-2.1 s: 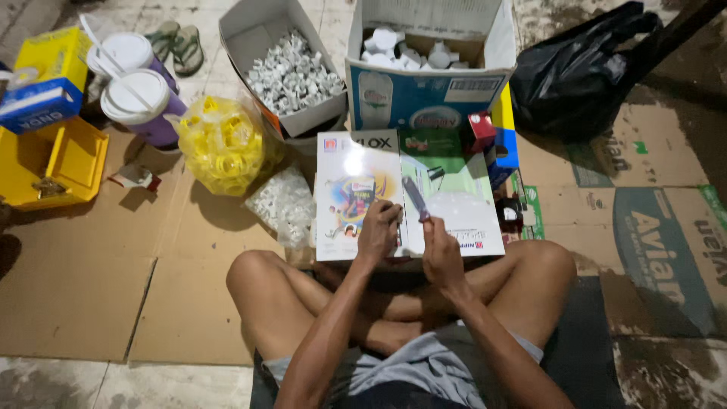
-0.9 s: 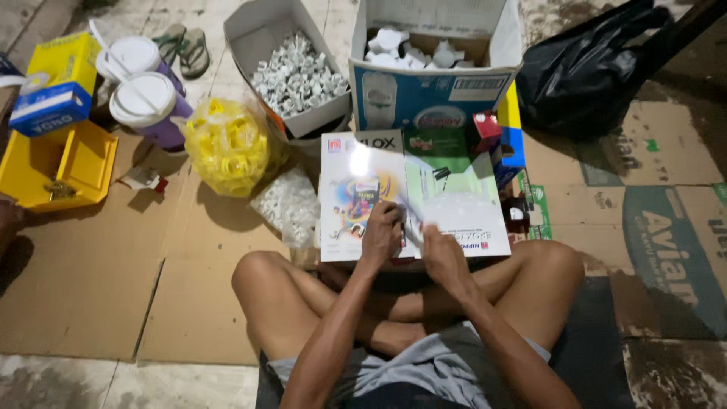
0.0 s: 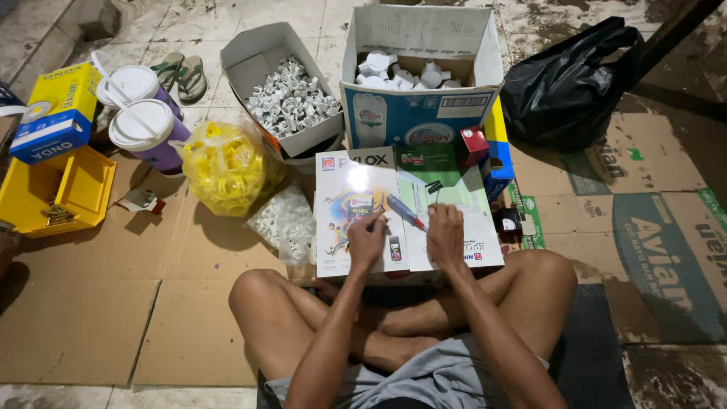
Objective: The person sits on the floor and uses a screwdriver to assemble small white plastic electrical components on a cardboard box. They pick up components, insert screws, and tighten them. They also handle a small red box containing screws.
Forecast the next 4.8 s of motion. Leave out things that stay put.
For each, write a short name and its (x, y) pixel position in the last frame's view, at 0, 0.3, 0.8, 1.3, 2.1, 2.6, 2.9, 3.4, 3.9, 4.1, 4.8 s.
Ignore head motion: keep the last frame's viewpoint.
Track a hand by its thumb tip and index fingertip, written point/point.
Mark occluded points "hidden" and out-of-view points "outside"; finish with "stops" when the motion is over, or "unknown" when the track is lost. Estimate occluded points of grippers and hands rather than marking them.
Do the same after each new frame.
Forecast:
small black screw: hidden hidden hidden hidden hidden (454, 204) (453, 206) (452, 207) (403, 224) (401, 225) (395, 227)
left hand: (384, 216)/(384, 211) (379, 219)/(376, 202) (378, 221)/(376, 202) (379, 225)/(383, 206) (313, 120)/(287, 96) (356, 253)/(351, 231) (351, 243)/(348, 236) (398, 231)/(393, 223) stops
right hand: (432, 211)/(428, 208) (433, 201)/(428, 187) (436, 201)/(436, 199) (445, 196)/(439, 200) (447, 194)/(444, 198) (445, 196)/(449, 194) (444, 197)/(449, 196) (444, 199)/(446, 199) (404, 221)/(403, 220) (402, 222)/(401, 221) (399, 224)/(394, 223)

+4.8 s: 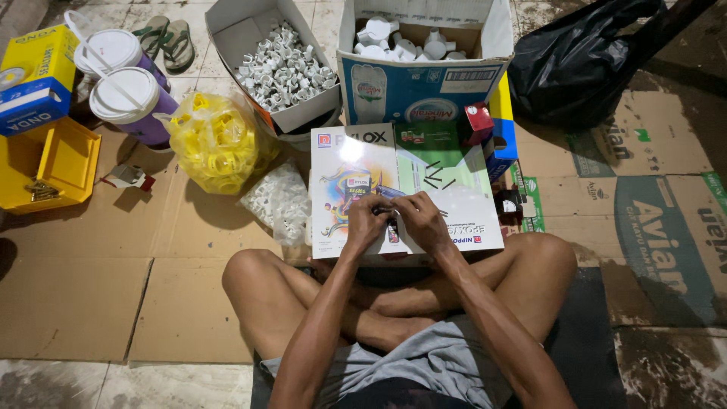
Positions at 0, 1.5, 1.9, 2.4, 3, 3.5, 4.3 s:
blue-handled screwdriver: (393, 194) (393, 194) (393, 194) (407, 198) (410, 192) (403, 208) (404, 198)
right hand: (398, 204)/(393, 203) (397, 203)/(396, 206) (392, 206)/(396, 206) (407, 205)/(415, 187) (419, 199)/(414, 188) (413, 214)/(410, 217) (408, 216)/(409, 218)

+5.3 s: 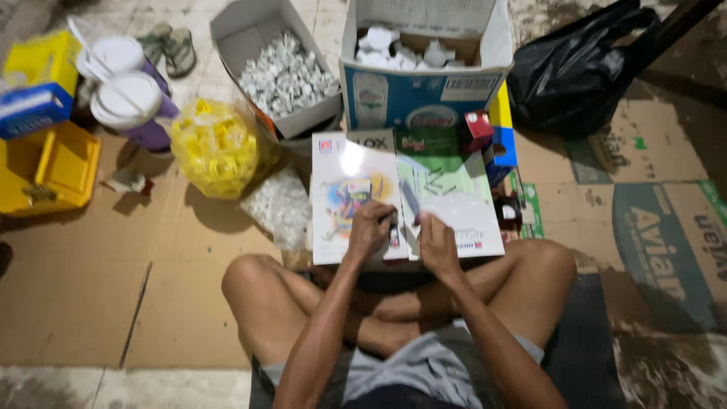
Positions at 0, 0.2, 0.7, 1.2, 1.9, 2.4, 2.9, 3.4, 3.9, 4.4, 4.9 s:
blue-handled screwdriver: (415, 209) (407, 220) (407, 222) (408, 209) (419, 205) (418, 207) (420, 205) (416, 202) (414, 206) (411, 205) (409, 201)
small white plastic clip: (393, 220) (392, 220) (394, 220) (394, 221) (382, 204) (374, 195) hidden hidden hidden hidden hidden
left hand: (394, 216)/(397, 211) (395, 216)/(396, 215) (395, 218)/(398, 213) (396, 217)/(397, 211) (383, 202)/(383, 195) (374, 198)/(367, 186) (312, 92)/(293, 82) (295, 214)/(301, 220) (286, 213)/(280, 198) (295, 208)/(295, 212) (301, 209)/(293, 193)
right hand: (419, 219)/(418, 227) (416, 221)/(413, 236) (412, 227)/(416, 239) (420, 213)/(412, 235) (413, 211)/(430, 209) (410, 211)/(427, 208) (413, 210)/(429, 208) (409, 209)/(426, 207) stops

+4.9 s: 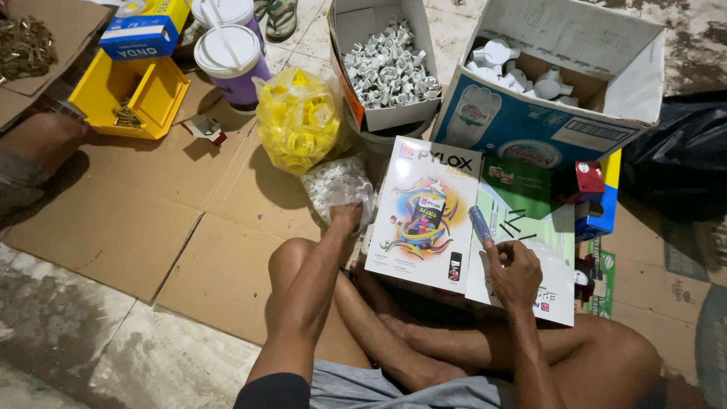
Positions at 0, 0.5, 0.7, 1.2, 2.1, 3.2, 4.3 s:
clear plastic bag of white clips: (338, 190) (336, 191) (336, 190) (337, 193) (338, 177) (361, 192) (361, 192)
handful of white plastic clips: hidden hidden hidden hidden hidden (421, 187) (448, 202)
left hand: (361, 207)/(358, 188) (361, 205)/(360, 195) (359, 206)/(358, 199) (363, 209)/(361, 195) (344, 159)/(338, 150) (424, 197)/(426, 179) (451, 208)/(444, 207)
right hand: (487, 241)/(499, 252) (487, 242)/(497, 253) (489, 242)/(498, 253) (490, 243)/(501, 253) (494, 242)/(502, 255) (460, 234)/(466, 231) (483, 245)/(496, 236)

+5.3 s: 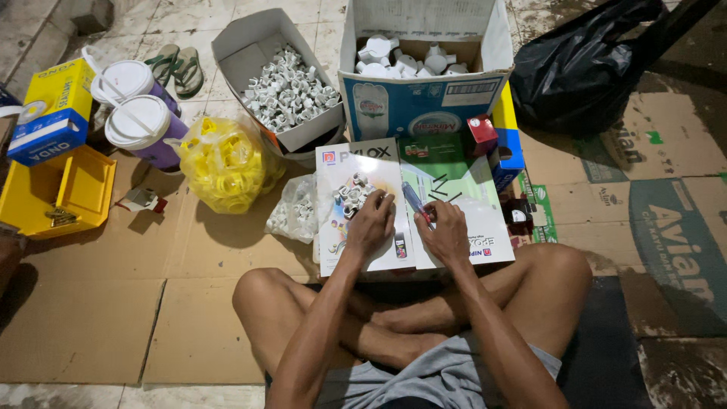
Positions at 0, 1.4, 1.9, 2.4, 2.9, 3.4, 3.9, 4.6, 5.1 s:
small black screw: hidden hidden hidden hidden (456, 194) (431, 197) (400, 210) hidden hidden
right hand: (416, 216)/(425, 210) (454, 196)/(456, 188) (447, 196)/(458, 191) (459, 198)/(459, 190) (457, 200)/(456, 195) (431, 196)/(431, 194) (402, 206)/(403, 204) (394, 214)/(396, 210) (428, 216)/(430, 208)

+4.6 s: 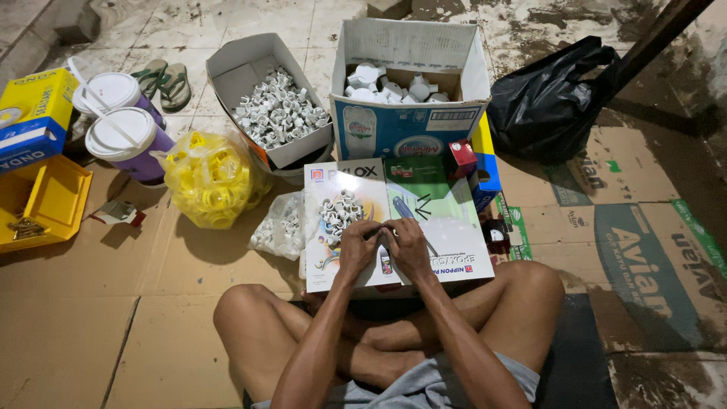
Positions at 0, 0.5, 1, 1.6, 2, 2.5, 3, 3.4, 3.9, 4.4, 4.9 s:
blue-handled screwdriver: (409, 216) (408, 227) (390, 234) (395, 231) (392, 242) (394, 243) (398, 232) (413, 229) (410, 230) (408, 223) (408, 223)
left hand: (385, 229)/(385, 228) (382, 231)/(384, 227) (382, 231)/(385, 227) (382, 230)/(385, 229) (381, 229)/(383, 227) (381, 231)/(384, 228) (381, 231)/(384, 228) (371, 233)/(376, 218) (359, 238)/(357, 225) (351, 236)/(345, 222) (366, 229)/(362, 230)
right hand: (382, 229)/(384, 225) (414, 232)/(416, 224) (407, 240)/(401, 219) (409, 240)/(404, 224) (403, 251)/(399, 243) (404, 253)/(401, 246) (409, 242)/(404, 239) (422, 233)/(420, 226) (417, 241)/(417, 234) (373, 233)/(376, 218) (381, 233)/(381, 218)

